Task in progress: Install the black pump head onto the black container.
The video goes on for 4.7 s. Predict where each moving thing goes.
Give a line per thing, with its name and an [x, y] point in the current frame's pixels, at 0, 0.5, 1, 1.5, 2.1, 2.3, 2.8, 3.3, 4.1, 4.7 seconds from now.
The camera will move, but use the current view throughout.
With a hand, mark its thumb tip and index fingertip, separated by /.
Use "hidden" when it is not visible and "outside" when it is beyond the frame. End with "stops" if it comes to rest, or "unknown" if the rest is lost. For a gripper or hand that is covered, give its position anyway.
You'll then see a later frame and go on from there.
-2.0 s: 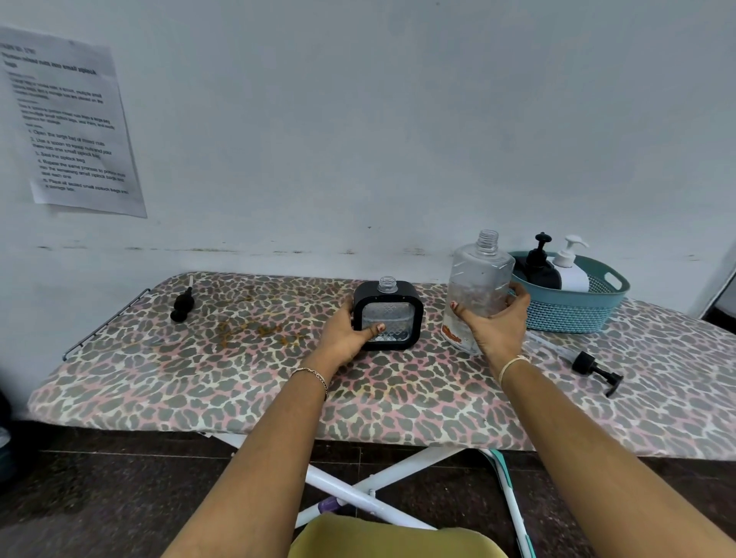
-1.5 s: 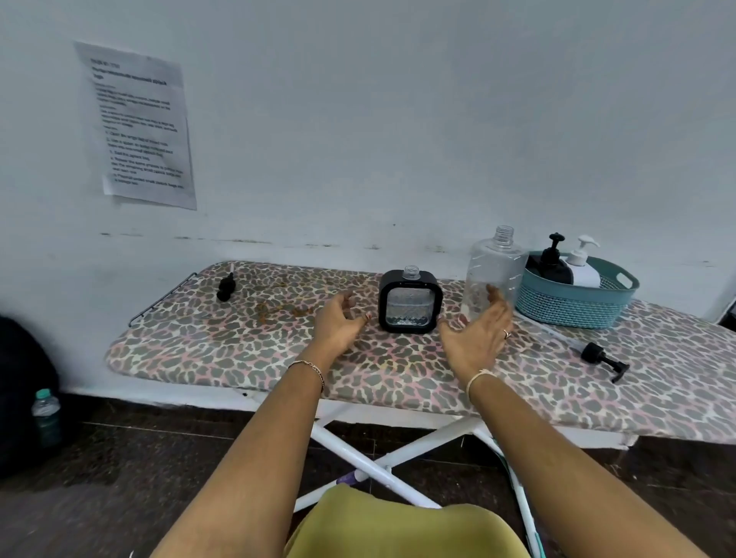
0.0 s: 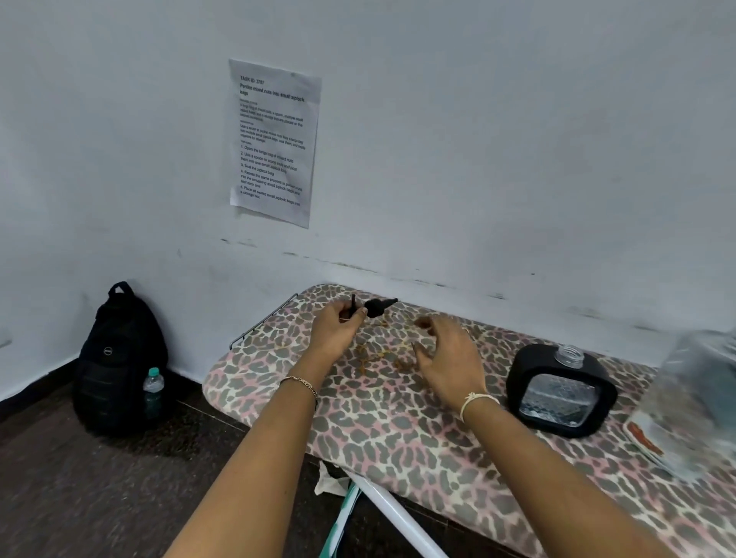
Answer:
black square container with clear window: [560, 392] [560, 392] [560, 392] [563, 394] [560, 394] [559, 393] [554, 392] [551, 391] [543, 389] [552, 392]
short black pump head: [370, 307] [490, 304] [619, 282] [646, 289] [583, 313] [578, 327] [577, 345] stops
left hand: [364, 309]/[359, 307] [484, 279]/[480, 295] [525, 310]/[511, 300] [533, 391]/[502, 353] [541, 412]/[514, 364] [550, 417]/[511, 366] [545, 415]/[510, 367] [547, 414]/[518, 372] stops
right hand: [412, 345]/[416, 322] [487, 316]/[491, 285] [609, 290]/[615, 269] [637, 288]/[641, 277] [581, 321]/[580, 302] [577, 339]/[574, 318] [595, 348]/[581, 336] [584, 353]/[569, 333] [563, 344]/[576, 336] [559, 349]/[565, 342]

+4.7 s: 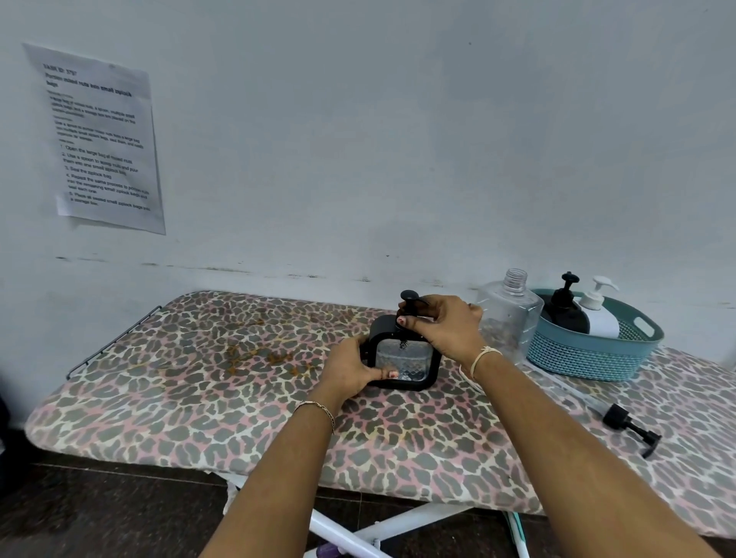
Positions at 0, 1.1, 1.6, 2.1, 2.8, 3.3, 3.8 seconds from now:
black square container with clear window: [401, 353] [394, 353] [393, 354] [398, 355] [457, 394] [632, 388] [717, 293]
short black pump head: [408, 306] [409, 308] [410, 308] [412, 311] [463, 329] [657, 317] outside
left hand: [395, 372]/[376, 343] [405, 374]/[375, 343] [404, 374]/[373, 343] [401, 372]/[376, 344] [439, 414]/[428, 378] [600, 395]/[580, 363] [606, 346]/[545, 303]
right hand: [396, 315]/[404, 308] [405, 311]/[414, 311] [405, 309]/[416, 309] [409, 322]/[417, 305] [466, 378]/[476, 345] [637, 369]/[643, 335] [725, 266]/outside

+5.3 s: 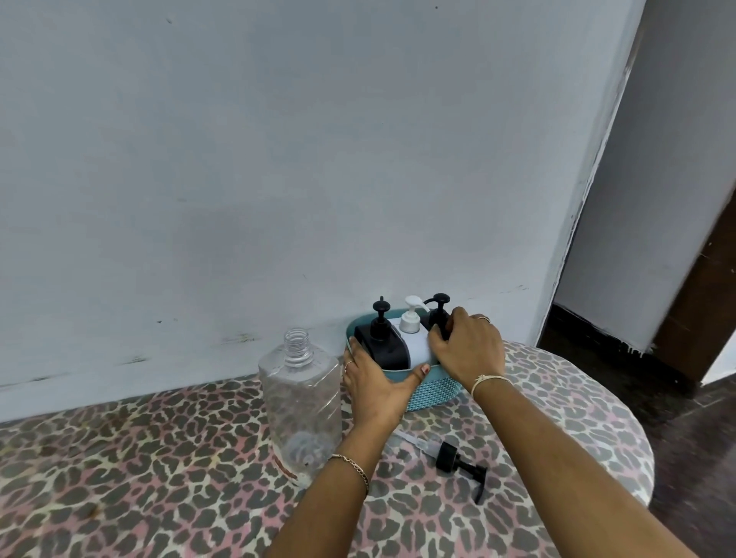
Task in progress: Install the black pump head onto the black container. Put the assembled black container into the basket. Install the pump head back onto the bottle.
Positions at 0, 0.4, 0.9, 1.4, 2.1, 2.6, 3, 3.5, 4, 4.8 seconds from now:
black square container with clear window: [435, 330] [439, 334] [449, 338] stops
clear plastic bottle: [302, 406] [302, 406] [302, 406] [302, 406] [300, 422] [304, 418] [304, 422] [307, 424] [310, 416] [299, 403]
black pump head with long tube: [447, 457] [447, 457] [447, 457] [448, 452] [494, 324] [497, 226] [489, 206] [449, 211] [333, 303] [294, 290]
left hand: [428, 362]/[349, 335] [424, 366]/[357, 337] [424, 428]/[382, 378] [334, 471]/[317, 428] [325, 427]/[243, 377] [337, 412]/[271, 361] [340, 417]/[271, 359] [345, 428]/[278, 360] [338, 425]/[281, 356] [341, 398]/[288, 350]
right hand: [437, 323]/[454, 327] [445, 335]/[448, 333] [456, 400]/[467, 378] [436, 462]/[448, 440] [478, 325]/[510, 317] [485, 222]/[506, 220] [482, 202]/[508, 197] [438, 210]/[470, 196] [320, 310]/[331, 294] [295, 300]/[291, 277]

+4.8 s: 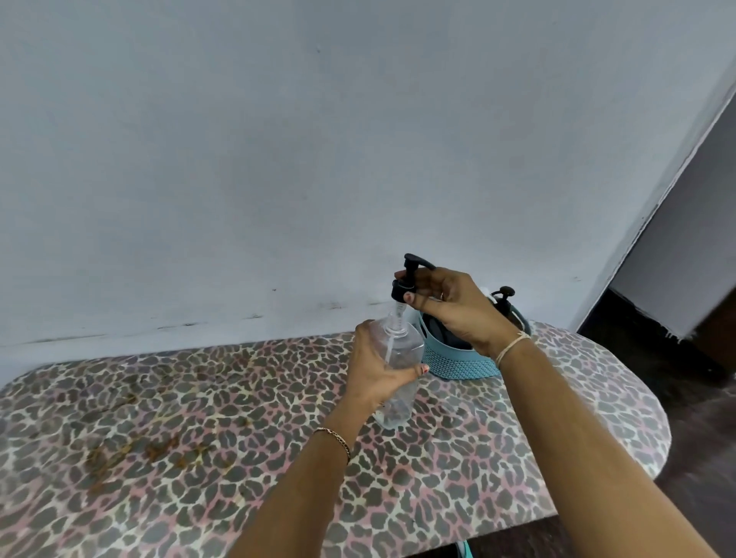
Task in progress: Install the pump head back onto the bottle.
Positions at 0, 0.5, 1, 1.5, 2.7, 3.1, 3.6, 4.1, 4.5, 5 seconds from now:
clear plastic bottle: [397, 370] [404, 327] [401, 315] [394, 303] [383, 301] [389, 293] [390, 298] [391, 298] [392, 305] [386, 298]
black pump head with long tube: [404, 289] [408, 253] [407, 232] [400, 221] [397, 215] [398, 213] [398, 210] [403, 209] [401, 224] [401, 215]
left hand: [430, 371]/[384, 328] [445, 327]/[390, 296] [431, 325]/[386, 288] [426, 316]/[385, 277] [418, 317]/[390, 275] [428, 308]/[394, 269] [424, 312]/[394, 271] [422, 314]/[402, 269] [420, 317]/[404, 281] [420, 315]/[397, 271]
right hand: [406, 298]/[400, 277] [399, 281]/[400, 264] [408, 259]/[398, 250] [394, 259]/[392, 242] [382, 239]/[392, 243] [383, 241]/[401, 237] [390, 234]/[391, 238] [395, 240]/[388, 238] [392, 259]/[392, 250] [384, 253]/[387, 243]

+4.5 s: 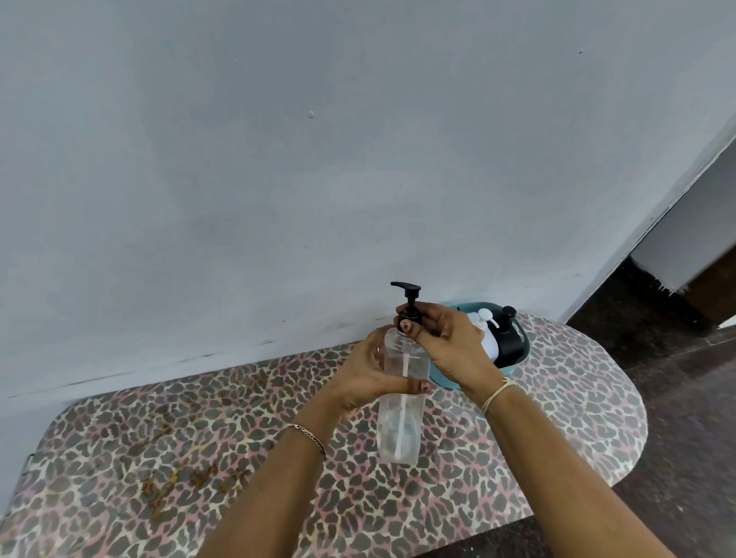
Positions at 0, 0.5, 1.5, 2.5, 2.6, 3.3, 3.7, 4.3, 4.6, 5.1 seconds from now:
clear plastic bottle: [404, 394] [397, 384] [403, 379] [551, 374] [584, 361] [554, 309] [546, 313] stops
black pump head with long tube: [409, 312] [410, 311] [428, 314] [592, 320] [631, 313] [574, 283] [560, 283] stops
left hand: [429, 389]/[411, 337] [428, 382]/[405, 328] [435, 389]/[409, 322] [538, 389]/[497, 316] [531, 366]/[503, 315] [467, 312]/[450, 300] [464, 313]/[444, 308] [457, 312]/[441, 311] [435, 340]/[419, 332] [436, 361]/[432, 348]
right hand: [401, 325]/[400, 309] [393, 323]/[395, 309] [407, 318]/[413, 312] [552, 356]/[591, 332] [592, 345]/[633, 323] [555, 306]/[576, 287] [545, 306]/[565, 289] [538, 315]/[566, 297] [541, 334]/[563, 344] [522, 348]/[515, 344]

